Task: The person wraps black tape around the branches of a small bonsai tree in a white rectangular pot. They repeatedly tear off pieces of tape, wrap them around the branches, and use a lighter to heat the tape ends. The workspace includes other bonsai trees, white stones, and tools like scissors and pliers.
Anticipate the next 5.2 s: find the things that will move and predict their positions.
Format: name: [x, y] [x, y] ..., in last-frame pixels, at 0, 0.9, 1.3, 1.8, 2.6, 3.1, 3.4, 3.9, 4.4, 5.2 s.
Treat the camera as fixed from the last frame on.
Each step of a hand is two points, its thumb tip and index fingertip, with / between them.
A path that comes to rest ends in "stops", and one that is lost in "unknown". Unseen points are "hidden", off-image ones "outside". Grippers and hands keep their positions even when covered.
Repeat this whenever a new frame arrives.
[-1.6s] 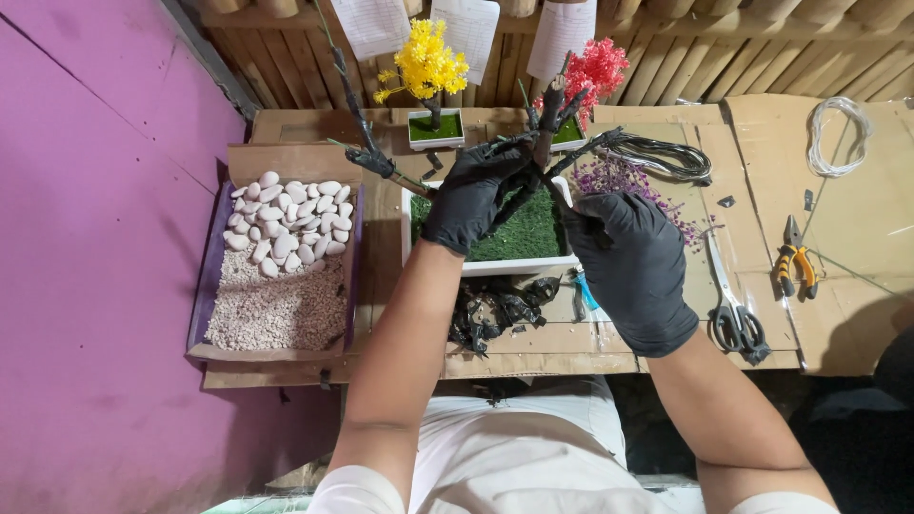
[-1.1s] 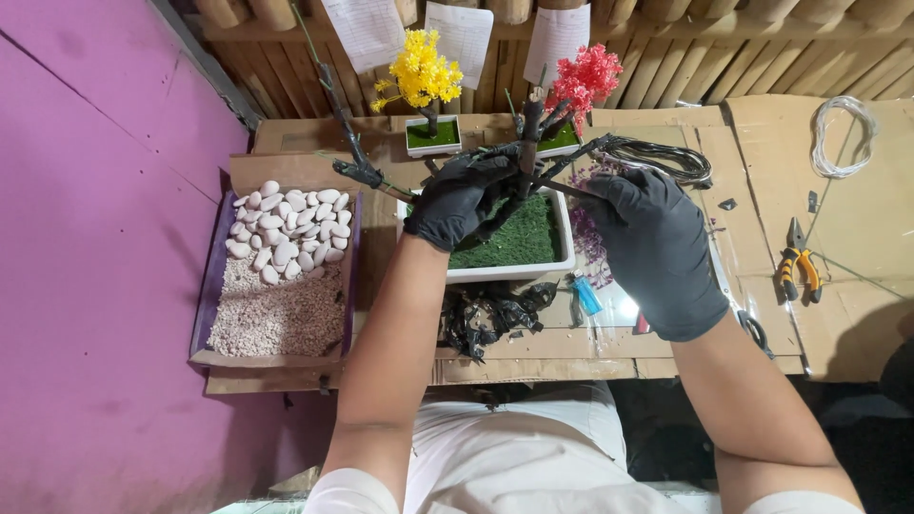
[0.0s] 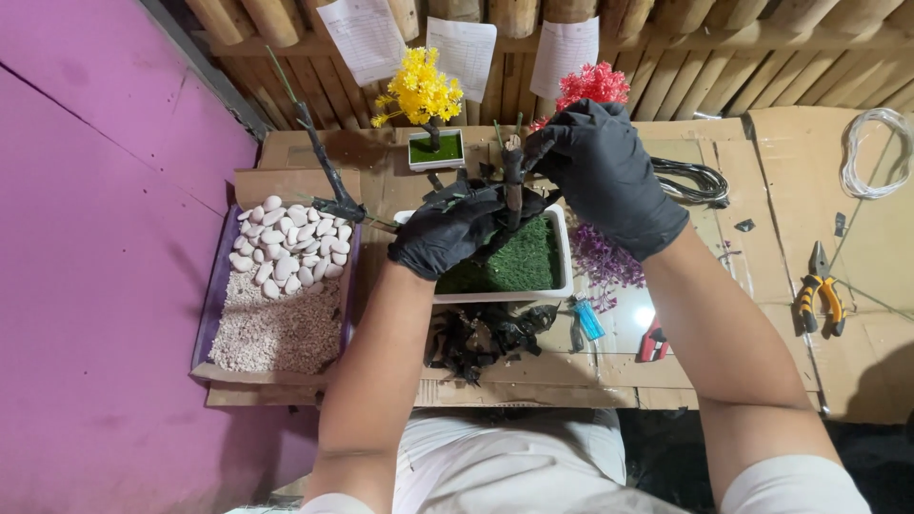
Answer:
black tape strip: [534, 156] [533, 187] [532, 204] hidden hidden hidden hidden hidden [523, 214] [517, 217]
left hand: [479, 180]/[512, 172] [526, 198]/[522, 177] [504, 197]/[512, 175] [507, 195]/[510, 171] [517, 201]/[518, 170] [514, 200]/[514, 179] [513, 198]/[518, 168] [509, 200]/[512, 166] [509, 193]/[504, 175] [501, 215]/[491, 201]
right hand: [537, 159]/[543, 155] [492, 175]/[473, 143] [533, 214]/[528, 207] [405, 136]/[405, 132] [489, 149]/[501, 154] [473, 159]/[487, 159] [471, 181]/[463, 157] [366, 129]/[367, 111] [509, 220]/[518, 202] [500, 216]/[508, 210]

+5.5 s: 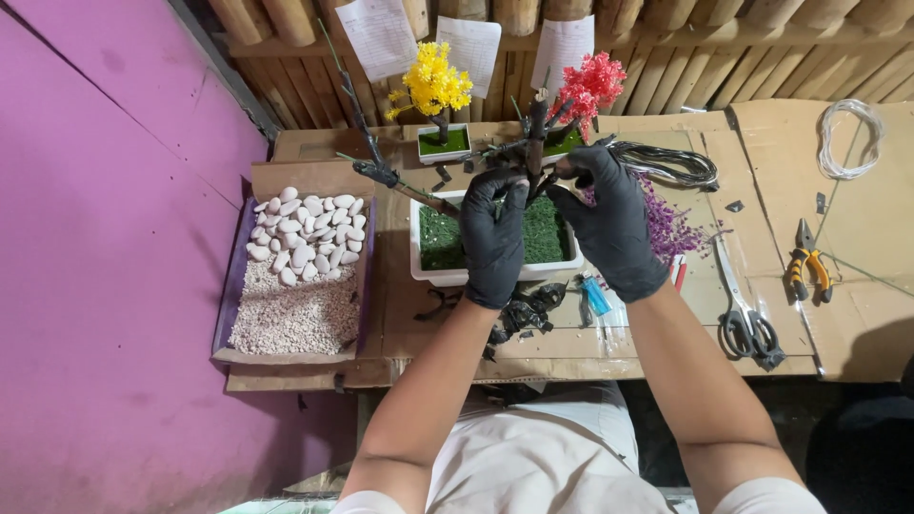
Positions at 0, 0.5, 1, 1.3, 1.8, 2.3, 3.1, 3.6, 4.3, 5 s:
black tape strip: [544, 181] [543, 187] [561, 240] [589, 262] [587, 266] [587, 253] [570, 262] [559, 252] [542, 214] [546, 196]
left hand: [527, 177]/[521, 172] [509, 223]/[506, 216] [547, 251]/[542, 229] [567, 269]/[556, 224] [586, 303]/[558, 243] [574, 280]/[570, 276] [558, 266]/[561, 262] [563, 262]/[551, 226] [527, 199]/[528, 187] [522, 165]/[518, 159]
right hand: [544, 184]/[558, 164] [548, 200]/[560, 174] [611, 201]/[607, 203] [660, 211]/[651, 205] [659, 217]/[648, 212] [665, 228]/[650, 217] [573, 280]/[573, 253] [560, 262]/[563, 253] [565, 231]/[566, 220] [566, 215]/[574, 212]

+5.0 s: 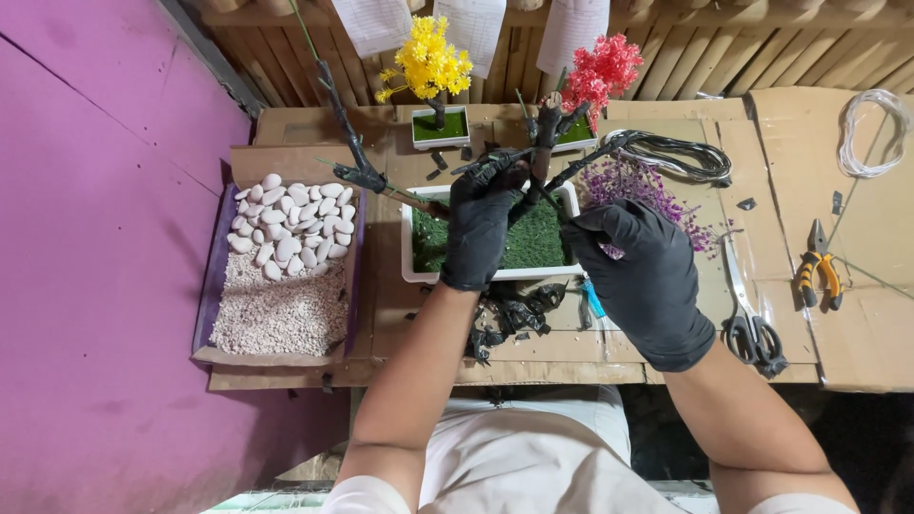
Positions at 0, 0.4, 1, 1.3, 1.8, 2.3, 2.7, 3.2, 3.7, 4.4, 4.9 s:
black tape strip: [551, 203] [559, 202] [584, 175] [569, 170] [561, 176] [553, 182] [546, 188] hidden hidden hidden [529, 204]
right hand: [573, 227]/[583, 225] [590, 224]/[599, 215] [615, 166]/[618, 159] [592, 139]/[595, 129] [538, 109]/[527, 98] [549, 128]/[525, 94] [557, 182]/[547, 175] [456, 171]/[461, 172] [459, 162]/[477, 182] [502, 213]/[497, 181] [540, 225]/[534, 210]

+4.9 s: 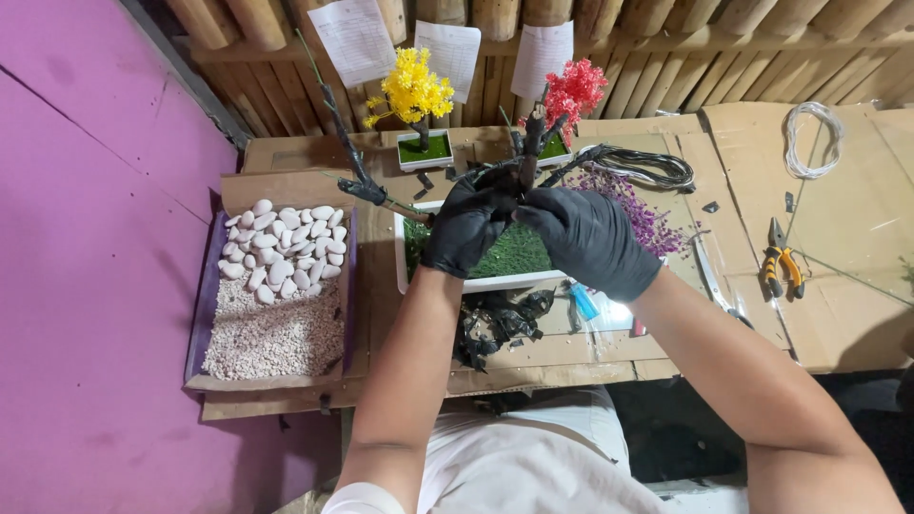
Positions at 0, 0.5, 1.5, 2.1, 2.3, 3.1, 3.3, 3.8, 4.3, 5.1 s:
black tape strip: [514, 208] [554, 188] [520, 205] [523, 206] [521, 203] [539, 186] [546, 178] [543, 154] [535, 141] [533, 141]
right hand: [527, 225]/[520, 212] [588, 207]/[573, 190] [520, 216]/[519, 209] [519, 226]/[521, 206] [522, 222]/[517, 198] [570, 187]/[563, 178] [583, 172]/[580, 169] [561, 138]/[559, 133] [547, 118]/[532, 117] [546, 119]/[539, 114]

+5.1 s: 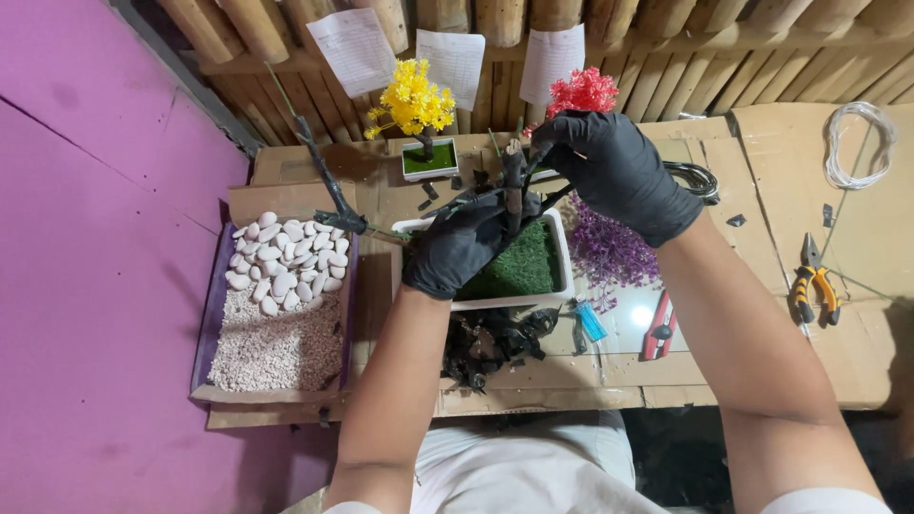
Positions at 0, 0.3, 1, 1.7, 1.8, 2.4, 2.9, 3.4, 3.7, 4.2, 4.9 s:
black tape strip: [531, 168] [528, 176] [525, 196] [503, 174] [501, 177] hidden hidden [513, 241] [511, 234] [502, 238] [504, 226]
left hand: [498, 199]/[513, 173] [482, 206]/[500, 187] [459, 212]/[474, 208] [496, 191]/[508, 187] [488, 192]/[502, 185] [468, 209]/[471, 192] [493, 216]/[487, 219] [518, 237]/[504, 235] [510, 239]/[497, 234] [485, 256]/[482, 234] [492, 217]/[486, 204]
right hand: [542, 149]/[534, 144] [541, 149]/[531, 142] [548, 151]/[542, 147] [494, 149]/[480, 148] [490, 158]/[476, 157] [579, 202]/[568, 176] [568, 290]/[559, 270] [530, 283]/[536, 263] [505, 234]/[518, 221] [496, 238]/[514, 221] [512, 236]/[515, 233]

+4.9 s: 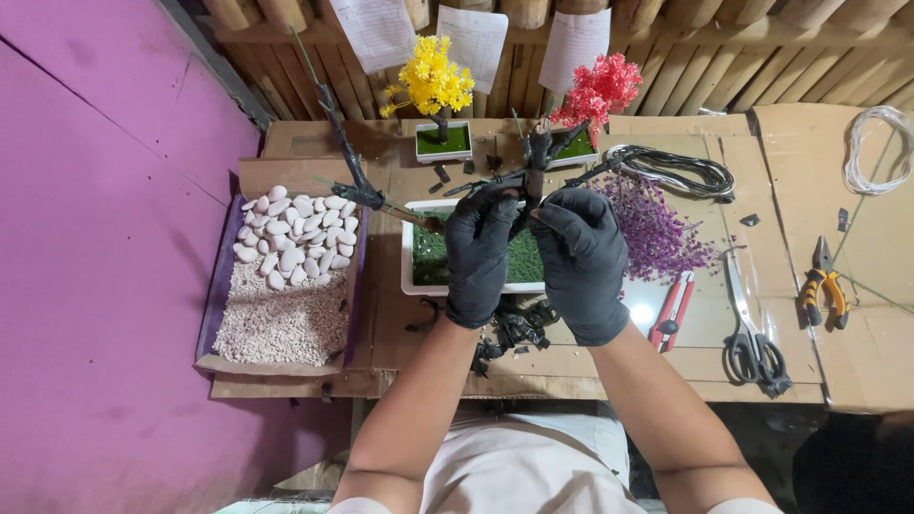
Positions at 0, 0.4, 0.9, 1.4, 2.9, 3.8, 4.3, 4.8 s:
blue lighter: [598, 315] [598, 315] [598, 315] [598, 315] [601, 192] [569, 202] [600, 199] hidden
left hand: [516, 195]/[510, 182] [527, 196]/[520, 178] [546, 189]/[530, 174] [545, 192]/[525, 182] [551, 186]/[508, 152] [554, 197]/[518, 158] [551, 187]/[502, 145] [545, 192]/[501, 152]
right hand: [536, 215]/[540, 211] [554, 194]/[562, 189] [545, 188]/[556, 179] [673, 264]/[675, 258] [573, 193]/[580, 194] [549, 213]/[560, 187] [567, 179]/[584, 188] [561, 173]/[574, 177]

